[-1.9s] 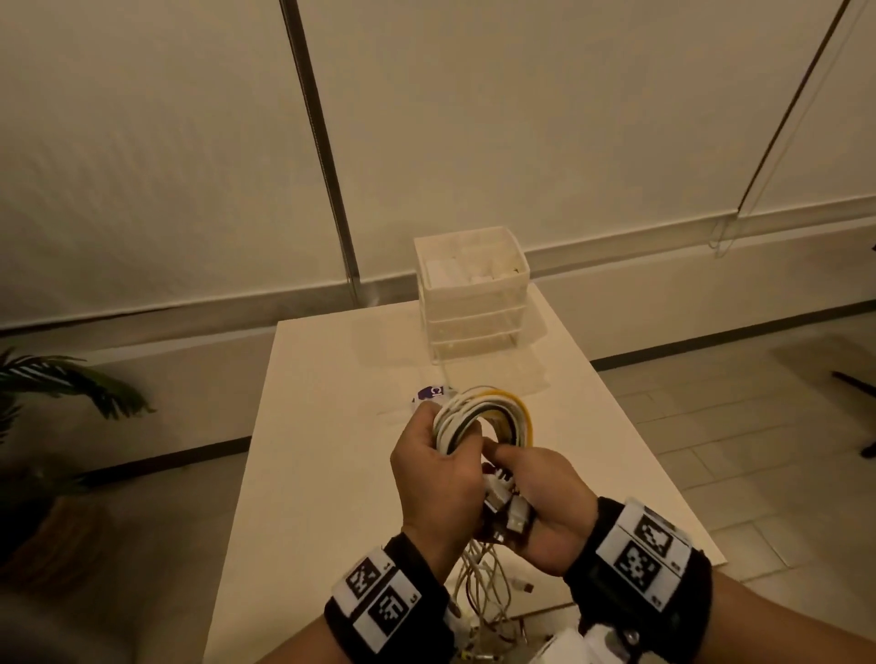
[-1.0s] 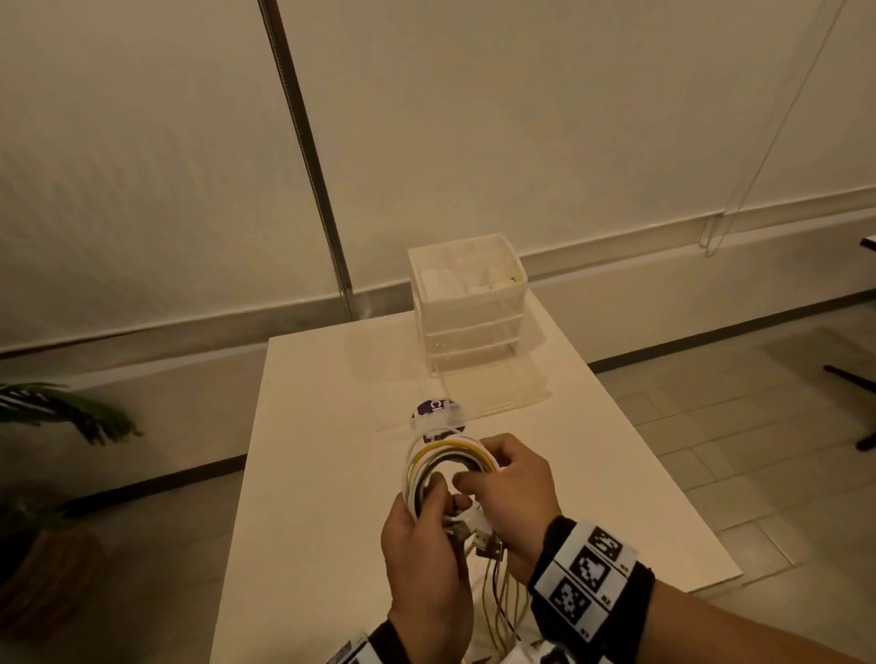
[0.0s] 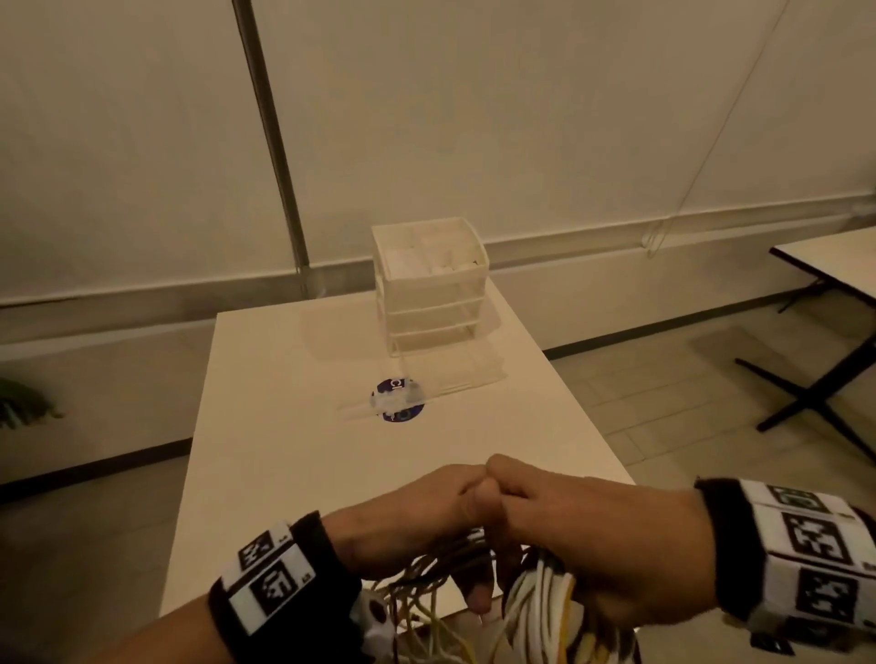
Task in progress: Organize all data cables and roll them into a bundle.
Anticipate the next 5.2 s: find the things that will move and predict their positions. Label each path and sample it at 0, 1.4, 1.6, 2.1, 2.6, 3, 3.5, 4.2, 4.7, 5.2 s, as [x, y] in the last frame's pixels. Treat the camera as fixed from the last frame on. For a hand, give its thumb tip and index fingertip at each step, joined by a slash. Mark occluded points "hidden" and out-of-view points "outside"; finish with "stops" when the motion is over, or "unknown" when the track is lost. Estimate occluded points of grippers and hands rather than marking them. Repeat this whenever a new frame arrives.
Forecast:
bundle of white, yellow and black data cables: [547, 602] [475, 430] [468, 393] [467, 376] [448, 397] [442, 417] [424, 397] [513, 480] [528, 441] [535, 421]
left hand: [532, 498]/[561, 513] [492, 460]/[493, 404] [467, 427]/[477, 369] [476, 403]/[460, 372] [432, 388]/[438, 373] [430, 403]/[433, 371] [416, 395]/[410, 368] [494, 427]/[507, 306] [453, 399]/[450, 386] [390, 395]/[399, 406]
right hand: outside [494, 422]/[490, 414] [469, 390]/[472, 378] [482, 369]/[473, 356] [450, 401]/[435, 403] [441, 414]/[446, 439] [430, 403]/[417, 385] [481, 442]/[464, 431] [515, 435]/[471, 394] [538, 413]/[490, 395]

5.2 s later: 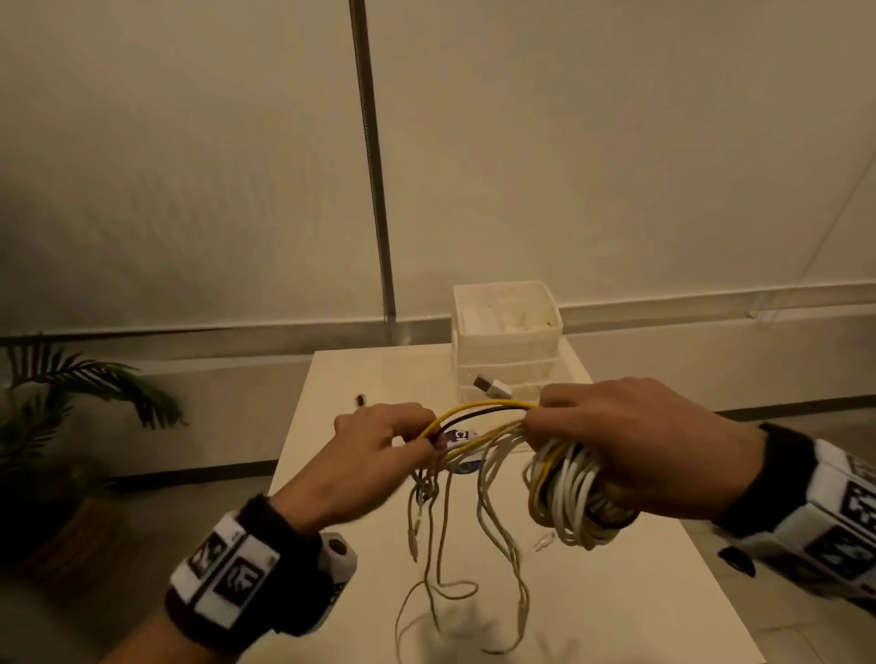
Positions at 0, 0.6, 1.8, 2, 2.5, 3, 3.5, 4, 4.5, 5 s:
bundle of white, yellow and black data cables: [572, 486] [584, 489] [619, 487] [664, 466] [681, 398] [561, 498] [546, 485] [525, 468] [517, 484] [495, 449]
left hand: [439, 441]/[447, 453] [329, 501]/[331, 471] [420, 485]/[435, 493] [313, 467]/[317, 496] outside [558, 556]/[555, 336] [569, 496]/[549, 392] [532, 465]/[532, 382] [512, 538]/[500, 439] [513, 475]/[491, 432]
right hand: [576, 479]/[529, 454] [579, 483]/[538, 450] [626, 480]/[595, 450] [681, 469]/[644, 437] [699, 416]/[655, 373] [546, 459]/[482, 445] [521, 474]/[499, 425] [517, 480]/[510, 425] [530, 492]/[528, 475] [512, 445]/[510, 434]

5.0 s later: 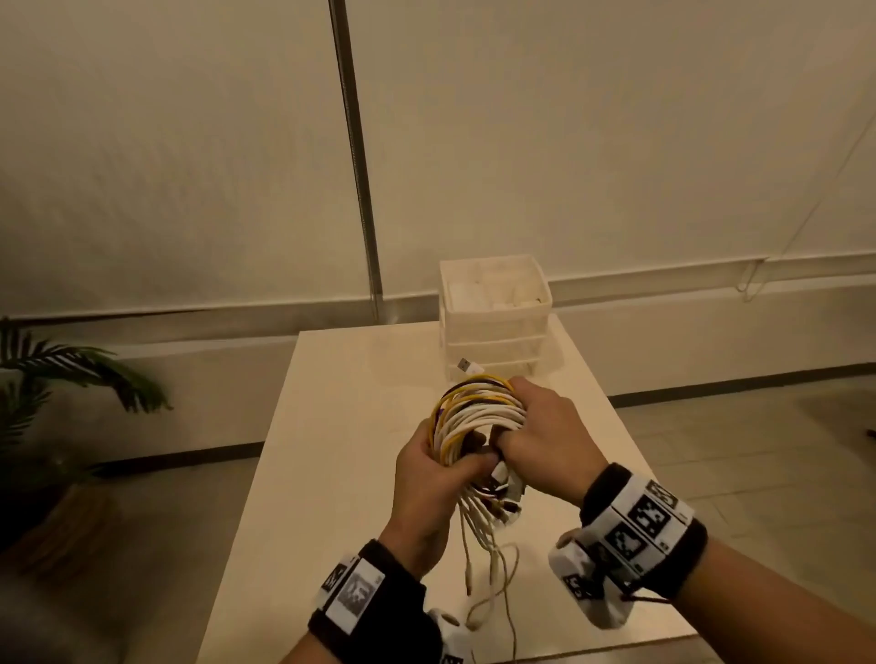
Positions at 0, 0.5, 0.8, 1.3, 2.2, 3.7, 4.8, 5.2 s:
bundle of white, yellow and black data cables: [479, 431] [476, 423] [476, 428] [490, 414] [444, 383] [470, 369] [450, 395] [444, 399]
left hand: [498, 458]/[476, 414] [469, 429]/[453, 386] [466, 434]/[451, 380] [514, 432]/[458, 382] [431, 402]/[408, 350] [489, 392]/[449, 358] [438, 392]/[415, 355] [427, 397]/[413, 359]
right hand: [498, 428]/[495, 416] [486, 438]/[480, 422] [476, 439]/[462, 431] [496, 424]/[484, 416] [444, 396]/[442, 381] [473, 367]/[484, 343] [450, 413]/[457, 389] [434, 413]/[450, 394]

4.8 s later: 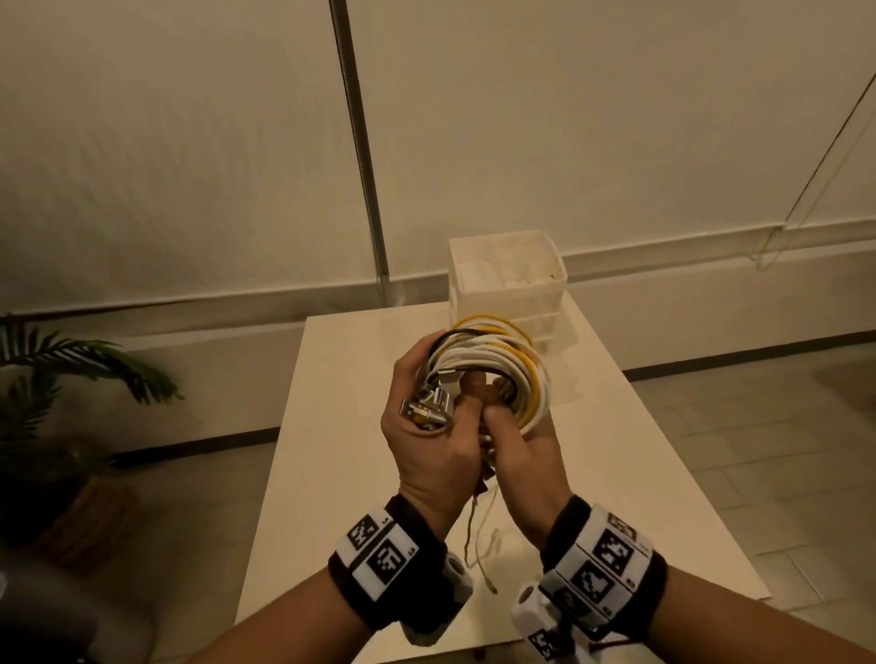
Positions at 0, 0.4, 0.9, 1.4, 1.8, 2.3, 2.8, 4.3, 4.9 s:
bundle of white, yellow and black data cables: [482, 381] [475, 384] [499, 415] [506, 433] [496, 469] [507, 442] [494, 451] [466, 512] [488, 503]
left hand: [471, 377]/[444, 340] [459, 383]/[441, 344] [492, 396]/[513, 353] [528, 419]/[494, 341] [513, 394]/[480, 380] [487, 555]/[491, 601] [491, 447]/[496, 424] [473, 515]/[439, 405] [493, 500]/[532, 409]
right hand: [484, 399]/[486, 373] [468, 400]/[479, 379] [539, 398]/[512, 334] [505, 427]/[483, 391] [505, 461]/[486, 453] [525, 461]/[518, 458] [512, 454]/[496, 444] [468, 543]/[435, 512] [485, 533]/[455, 509]

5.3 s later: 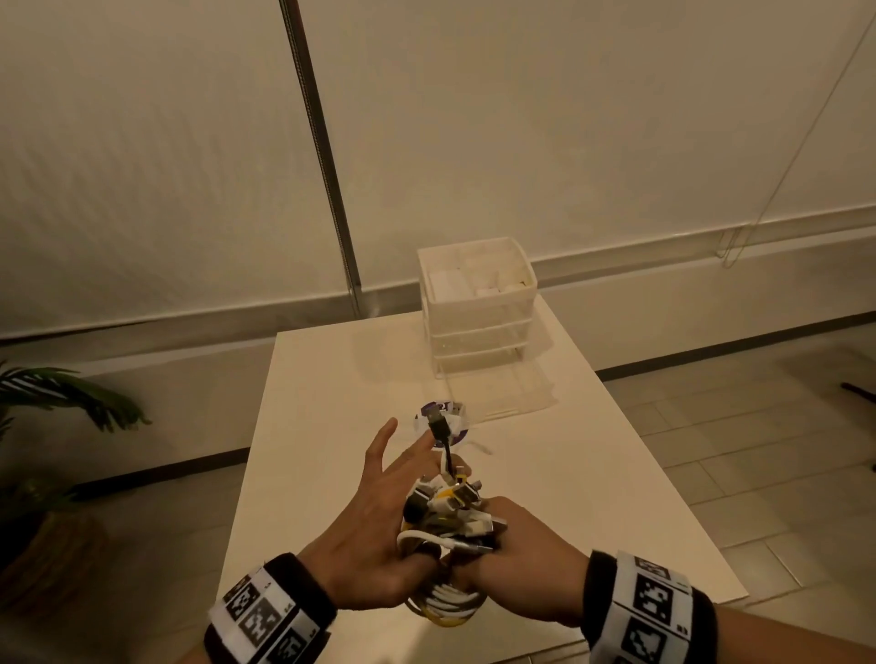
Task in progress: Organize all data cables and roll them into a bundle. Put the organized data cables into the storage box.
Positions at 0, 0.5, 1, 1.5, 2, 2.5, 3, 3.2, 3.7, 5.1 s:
bundle of white, yellow and black data cables: [446, 537] [438, 410] [321, 342] [377, 474] [388, 484] [410, 459] [431, 481] [421, 472] [318, 413] [517, 376]
left hand: [444, 537]/[479, 486] [445, 421]/[445, 358] [317, 325]/[312, 291] [388, 435]/[412, 417] [361, 425]/[407, 396] [384, 419]/[394, 392] [414, 440]/[438, 424] [398, 435]/[414, 432] [322, 420]/[314, 385] [512, 381]/[516, 385]
right hand: [447, 562]/[422, 554] [433, 429]/[424, 416] [389, 508]/[390, 506] [407, 383]/[380, 368] [396, 410]/[391, 405] [410, 487]/[382, 464] [422, 491]/[427, 483] [426, 478]/[401, 417] [406, 527]/[377, 511] [532, 359]/[532, 346]

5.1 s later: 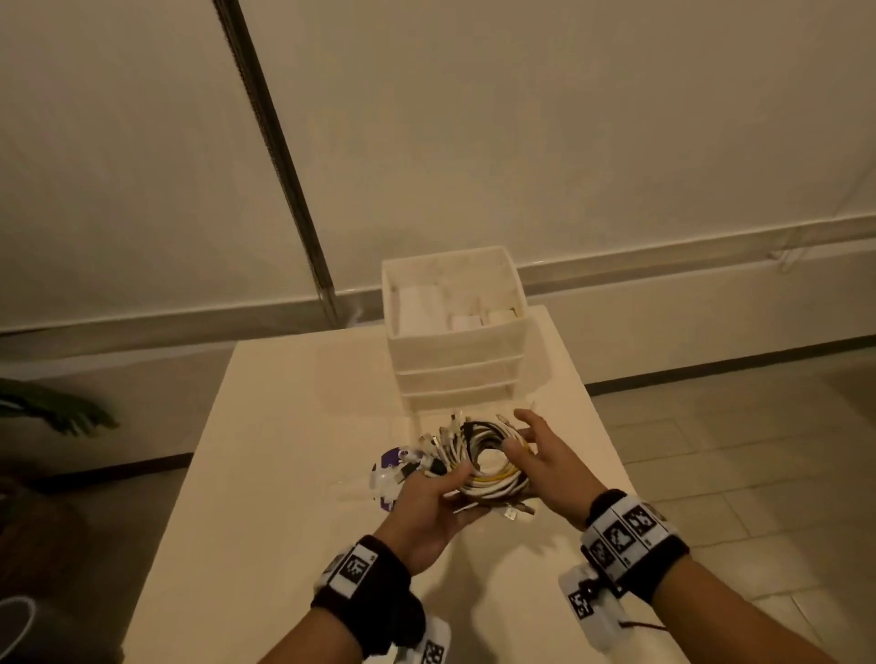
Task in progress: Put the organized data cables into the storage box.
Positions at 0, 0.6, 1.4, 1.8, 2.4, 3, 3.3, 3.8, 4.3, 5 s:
bundle of white, yellow and black data cables: [482, 460] [471, 424] [463, 417] [470, 418] [462, 413] stops
clear plastic drawer: [474, 438] [474, 438] [474, 438] [474, 438] [474, 438] [474, 438] [465, 426] [466, 421] [475, 413] [469, 418]
left hand: [471, 473]/[481, 469] [463, 434]/[468, 431] [449, 430]/[437, 423] [474, 432]/[463, 395] [475, 425]/[457, 394] [475, 431]/[468, 391] [501, 442]/[483, 398] [494, 439]/[479, 398] [472, 437]/[449, 383] [410, 399]/[404, 376]
right hand: [502, 441]/[508, 414] [484, 408]/[483, 405] [482, 405]/[483, 388] [478, 434]/[468, 389] [477, 421]/[472, 393] [495, 381]/[505, 354] [496, 380]/[503, 360] [507, 377]/[502, 360] [513, 374]/[503, 360] [506, 380]/[505, 358]

